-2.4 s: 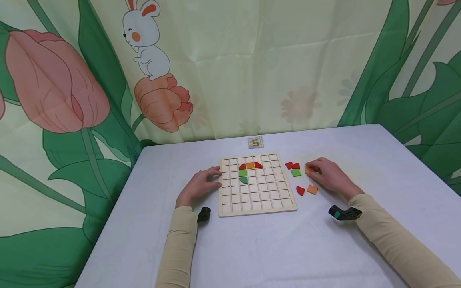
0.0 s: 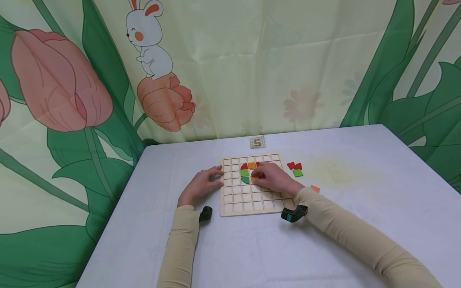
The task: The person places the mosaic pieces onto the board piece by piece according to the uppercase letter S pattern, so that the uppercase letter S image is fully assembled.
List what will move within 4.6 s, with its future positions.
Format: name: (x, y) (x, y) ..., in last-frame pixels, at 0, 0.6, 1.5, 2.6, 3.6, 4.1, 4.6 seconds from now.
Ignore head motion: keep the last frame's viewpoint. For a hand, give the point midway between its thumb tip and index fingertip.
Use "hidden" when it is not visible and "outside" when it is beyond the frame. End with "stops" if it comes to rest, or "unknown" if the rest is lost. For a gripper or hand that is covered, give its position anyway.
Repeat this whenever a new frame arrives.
red quarter-circle tile: (302, 191) (302, 191) (302, 191) (302, 191) (303, 189) (300, 187) (301, 181)
right hand: (255, 180) (255, 181) (254, 181) (310, 174) (303, 192) (301, 190) (301, 183)

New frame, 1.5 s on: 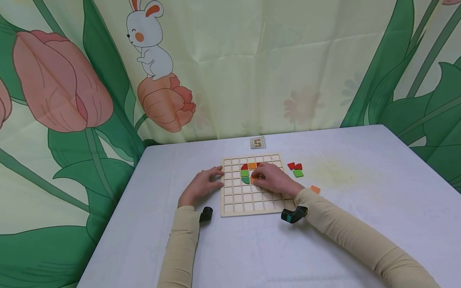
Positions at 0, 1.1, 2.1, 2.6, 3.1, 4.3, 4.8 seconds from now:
red quarter-circle tile: (303, 191) (303, 191) (303, 190) (300, 187) (301, 181) (302, 184) (289, 178)
right hand: (255, 182) (310, 174) (304, 193) (302, 190) (301, 183) (303, 186) (290, 180)

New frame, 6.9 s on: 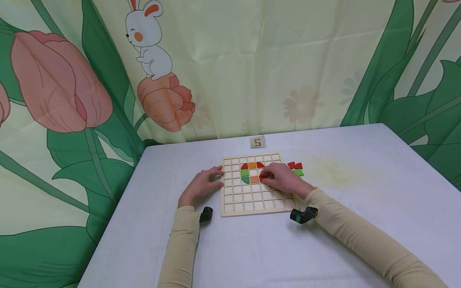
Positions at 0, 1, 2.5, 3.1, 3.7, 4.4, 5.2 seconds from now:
right hand: (264, 180) (267, 176) (303, 173) (302, 174) (304, 174) (302, 175) (293, 176)

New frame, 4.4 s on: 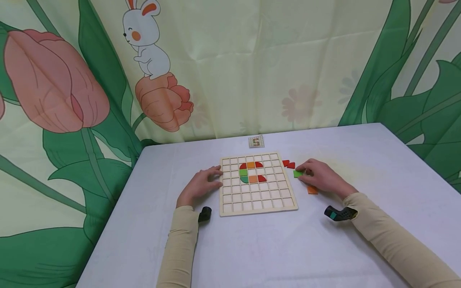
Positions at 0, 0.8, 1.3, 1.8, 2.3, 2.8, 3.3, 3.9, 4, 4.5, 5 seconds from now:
light green square tile: (298, 174) (289, 175) (269, 183) (265, 185) stops
right hand: (301, 175) (291, 176) (271, 184) (267, 187) (267, 188) (267, 188) (268, 188) (282, 176) (289, 173) (307, 173) (298, 166)

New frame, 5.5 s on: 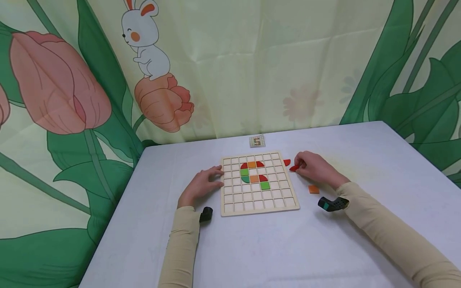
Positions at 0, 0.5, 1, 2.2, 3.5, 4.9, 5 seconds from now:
red quarter-circle tile: (295, 168) (293, 174) (294, 174) (297, 173) (268, 193) stops
right hand: (299, 170) (296, 176) (296, 176) (298, 177) (269, 196) stops

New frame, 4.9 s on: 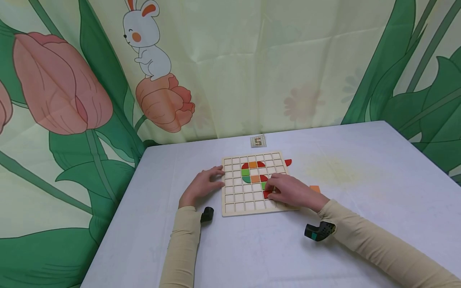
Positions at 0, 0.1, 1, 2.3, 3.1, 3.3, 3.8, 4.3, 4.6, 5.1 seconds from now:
orange square tile: (315, 189) (315, 189) hidden (308, 185) (307, 180) (306, 177) (289, 178) (265, 191) stops
right hand: (269, 197) (269, 197) (294, 180) (309, 187) (308, 182) (307, 178) (290, 179) (265, 192) (261, 196) (261, 195)

